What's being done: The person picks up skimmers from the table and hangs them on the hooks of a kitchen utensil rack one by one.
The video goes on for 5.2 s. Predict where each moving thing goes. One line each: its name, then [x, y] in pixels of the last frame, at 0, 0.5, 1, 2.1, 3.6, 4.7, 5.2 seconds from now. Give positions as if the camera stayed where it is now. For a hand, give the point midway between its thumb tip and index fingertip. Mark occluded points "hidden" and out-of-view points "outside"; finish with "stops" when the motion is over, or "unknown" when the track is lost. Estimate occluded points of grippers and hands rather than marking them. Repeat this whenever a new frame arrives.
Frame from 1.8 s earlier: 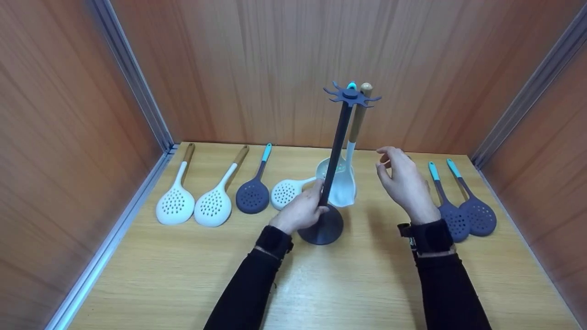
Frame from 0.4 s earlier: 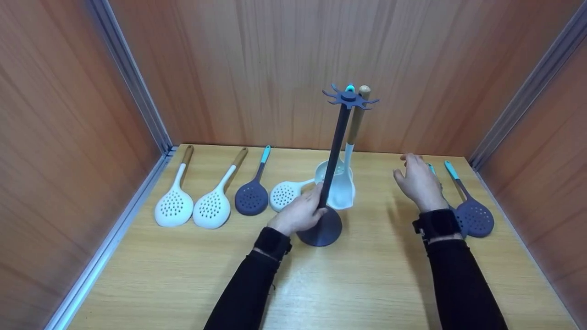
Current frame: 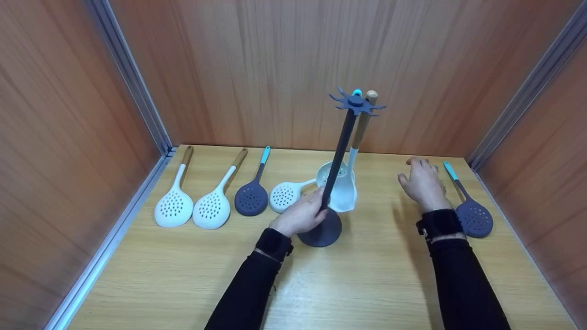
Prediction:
dark gray skimmer with turquoise handle: [443, 205] [443, 205] [443, 205] [441, 203] [437, 196] [432, 184] [428, 179]
right hand: [400, 168] [405, 174] [412, 182] [427, 194] [435, 195] [425, 182] [423, 178]

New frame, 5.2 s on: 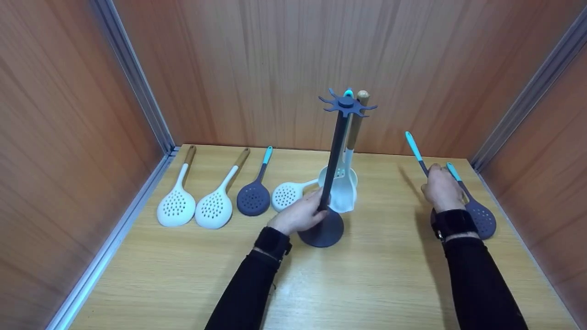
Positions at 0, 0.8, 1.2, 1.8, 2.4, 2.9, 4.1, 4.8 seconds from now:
dark gray skimmer with turquoise handle: [431, 181] [426, 172] [423, 168] [421, 165] [421, 162] [419, 160] [416, 156] [412, 159]
right hand: [425, 179] [421, 172] [419, 168] [418, 166] [418, 164] [416, 162] [413, 160] [409, 162]

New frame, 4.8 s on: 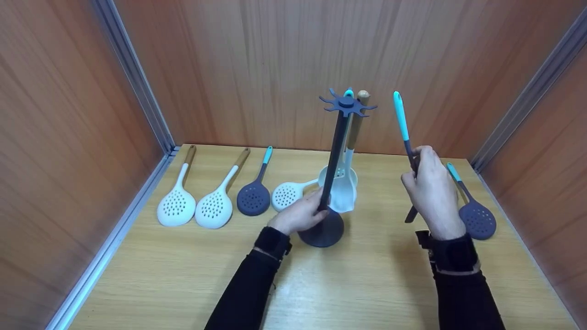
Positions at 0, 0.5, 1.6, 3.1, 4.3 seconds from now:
dark gray skimmer with turquoise handle: [412, 159] [409, 162] [407, 166] [399, 170] [379, 173]
right hand: [409, 162] [407, 165] [405, 169] [397, 171] [375, 175]

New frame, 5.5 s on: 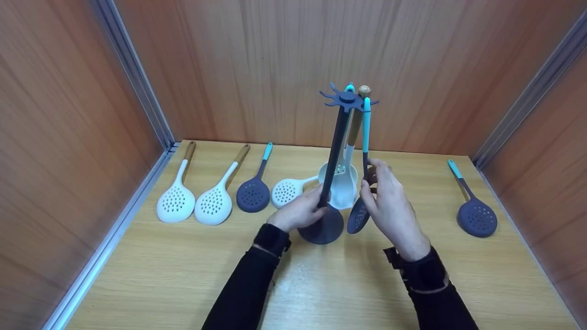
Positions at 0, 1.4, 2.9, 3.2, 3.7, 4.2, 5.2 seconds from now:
left hand: [326, 202] [328, 200] [332, 186] stops
right hand: [361, 171] [365, 168] [431, 163] [439, 167] [449, 171] [453, 175] [456, 182]

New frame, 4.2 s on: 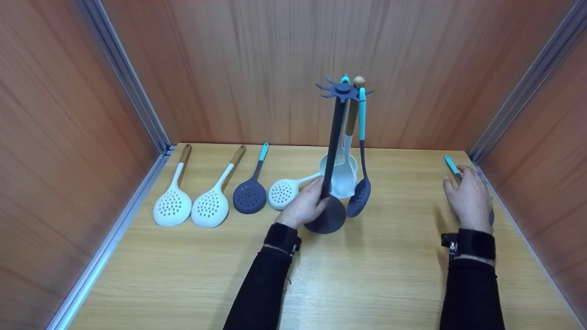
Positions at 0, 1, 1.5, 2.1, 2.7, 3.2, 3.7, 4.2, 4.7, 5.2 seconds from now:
dark gray skimmer with turquoise handle: [470, 193] [470, 193] [470, 193] [470, 193] [468, 192] [466, 193] [462, 196] [457, 198] [453, 200] [452, 201]
right hand: [448, 171] [452, 178] [450, 180] [449, 183] [449, 187] [456, 194] [455, 199] [454, 203] [451, 206] [450, 210]

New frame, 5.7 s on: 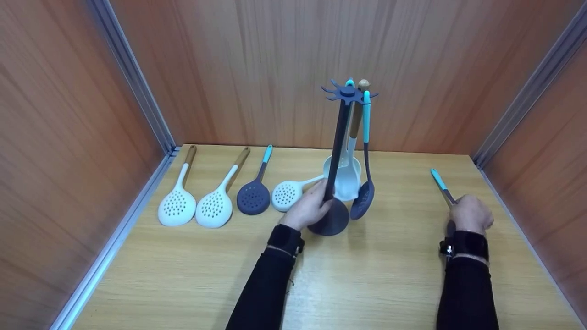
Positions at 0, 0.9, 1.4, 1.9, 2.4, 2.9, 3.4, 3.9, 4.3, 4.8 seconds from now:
dark gray skimmer with turquoise handle: [456, 205] [450, 204] [446, 199] [443, 195] [441, 188] [442, 180] [442, 177] [442, 178] [441, 174] [440, 172]
right hand: [451, 210] [443, 203] [440, 199] [437, 193] [436, 186] [438, 180] [439, 177] [436, 174] stops

